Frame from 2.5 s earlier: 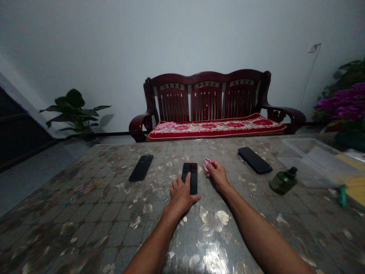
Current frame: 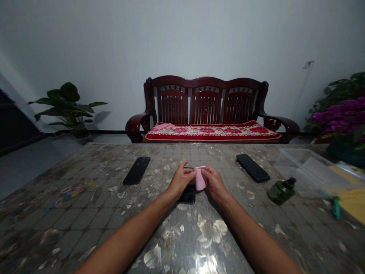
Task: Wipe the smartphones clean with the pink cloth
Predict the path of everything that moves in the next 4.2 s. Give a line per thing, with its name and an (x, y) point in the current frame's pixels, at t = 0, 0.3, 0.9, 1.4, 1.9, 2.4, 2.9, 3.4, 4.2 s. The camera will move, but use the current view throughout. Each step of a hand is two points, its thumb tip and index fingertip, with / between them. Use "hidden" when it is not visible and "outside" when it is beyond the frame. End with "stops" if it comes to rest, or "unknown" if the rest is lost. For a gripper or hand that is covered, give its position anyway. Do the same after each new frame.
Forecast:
black smartphone with glossy screen: (188, 186) (188, 186) (188, 186) (187, 185) (187, 185) (188, 185) (187, 178) stops
pink cloth: (200, 179) (198, 183) (198, 171) (191, 179) (189, 176) (190, 178) (188, 168) (187, 165) (187, 170)
left hand: (198, 171)/(188, 161) (199, 172)/(188, 164) (180, 184)/(182, 175) (183, 203)/(185, 195) (183, 202)/(185, 195) (183, 203)/(185, 195) (184, 194)/(185, 189) stops
right hand: (200, 170)/(200, 169) (196, 173)/(197, 172) (200, 172)/(199, 173) (194, 181)/(190, 179) (193, 175)/(190, 176) (192, 177)/(188, 177) (190, 167)/(189, 168) (189, 165)/(188, 166) (189, 169)/(187, 171)

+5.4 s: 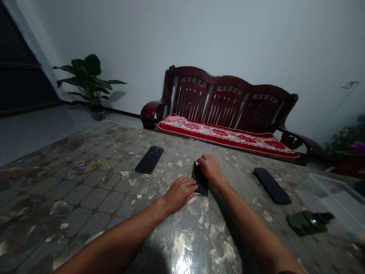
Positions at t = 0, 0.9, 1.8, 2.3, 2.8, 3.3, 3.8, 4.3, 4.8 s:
pink cloth: (197, 162) (201, 167) (204, 172) (203, 169) (196, 164) (202, 175) (203, 178) (206, 183) (216, 184)
left hand: (195, 195)/(197, 191) (195, 194)/(197, 191) (195, 194)/(198, 189) (195, 194)/(198, 189) (195, 193)/(198, 189) (195, 193)/(198, 189) (194, 194)/(197, 189) (194, 193)/(197, 189) (189, 170)/(204, 167)
right hand: (199, 163)/(197, 164) (203, 168)/(201, 169) (206, 172)/(204, 173) (206, 170)/(204, 170) (199, 165)/(197, 166) (206, 175)/(203, 177) (208, 178)/(203, 179) (208, 183)/(204, 185) (218, 180)/(213, 179)

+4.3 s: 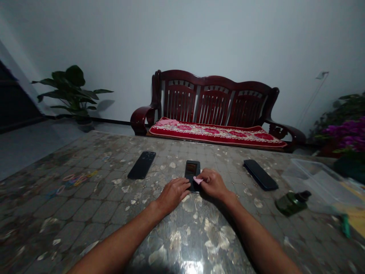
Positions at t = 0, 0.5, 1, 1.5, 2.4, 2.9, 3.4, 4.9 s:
pink cloth: (198, 180) (207, 179) (210, 177) (210, 177) (205, 175) (202, 174) (203, 171) (183, 170)
left hand: (187, 191)/(191, 187) (181, 170)/(195, 165) (184, 166)/(201, 165) (171, 171)/(182, 159) (177, 188)/(181, 181) (178, 186)/(183, 182) (174, 182)/(183, 179) (175, 181)/(184, 181)
right hand: (200, 180)/(196, 182) (209, 176)/(205, 175) (211, 173)/(208, 171) (212, 173)/(207, 171) (209, 175)/(206, 176) (205, 175)/(202, 175) (206, 172)/(203, 172) (184, 170)/(183, 171)

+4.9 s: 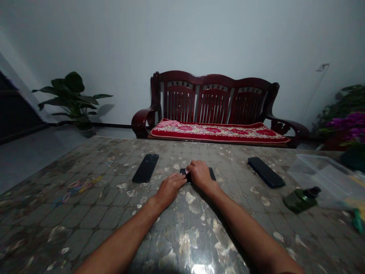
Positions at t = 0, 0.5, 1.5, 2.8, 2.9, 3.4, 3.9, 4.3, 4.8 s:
pink cloth: (187, 171) (192, 172) (212, 177) (197, 183) (201, 181) (193, 181) stops
right hand: (188, 171)/(187, 172) (194, 172)/(193, 173) (216, 178)/(212, 179) (199, 183)/(198, 185) (204, 182)/(203, 185) (195, 182)/(194, 184) stops

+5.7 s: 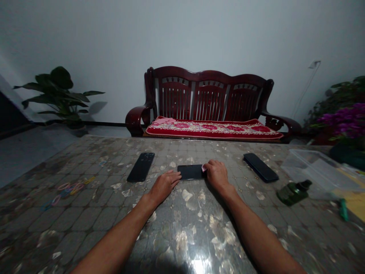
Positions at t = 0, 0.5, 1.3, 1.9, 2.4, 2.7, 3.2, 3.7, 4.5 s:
pink cloth: (204, 168) (202, 169) (196, 177) (198, 176) (197, 176) (203, 173) (203, 172) stops
left hand: (179, 180)/(183, 178) (179, 180)/(183, 179) (179, 180)/(182, 178) (179, 180)/(182, 178) (179, 180)/(182, 178) (178, 181)/(181, 176) (182, 181)/(189, 167) (185, 182)/(187, 169) (190, 186)/(194, 183)
right hand: (207, 169)/(204, 170) (206, 170)/(202, 170) (200, 178)/(196, 179) (202, 176)/(199, 177) (202, 175)/(198, 177) (208, 173)/(204, 175) (207, 173)/(203, 174) (210, 170)/(205, 170) (209, 169)/(203, 169)

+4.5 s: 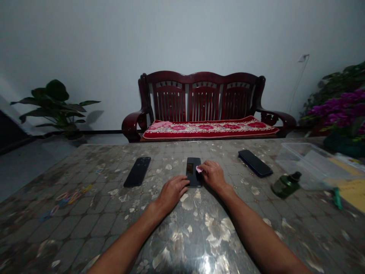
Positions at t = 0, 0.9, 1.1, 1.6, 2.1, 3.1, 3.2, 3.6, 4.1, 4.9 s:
pink cloth: (198, 170) (196, 176) (197, 184) (194, 186) (192, 186) (208, 185) (207, 185) (201, 182) (197, 185) (196, 190)
left hand: (185, 187)/(190, 184) (188, 186)/(191, 185) (188, 186)/(191, 186) (187, 187)/(191, 186) (186, 186)/(191, 185) (185, 180)/(190, 173) (186, 177)/(189, 169) (193, 173)/(192, 169) (194, 170)/(191, 168) (197, 172)/(190, 168)
right hand: (204, 169)/(198, 169) (201, 175)/(197, 177) (202, 183)/(199, 187) (197, 186)/(196, 189) (194, 185)/(193, 188) (202, 183)/(200, 183) (202, 182)/(200, 181) (201, 178)/(198, 175) (195, 181)/(193, 180) (195, 185)/(193, 186)

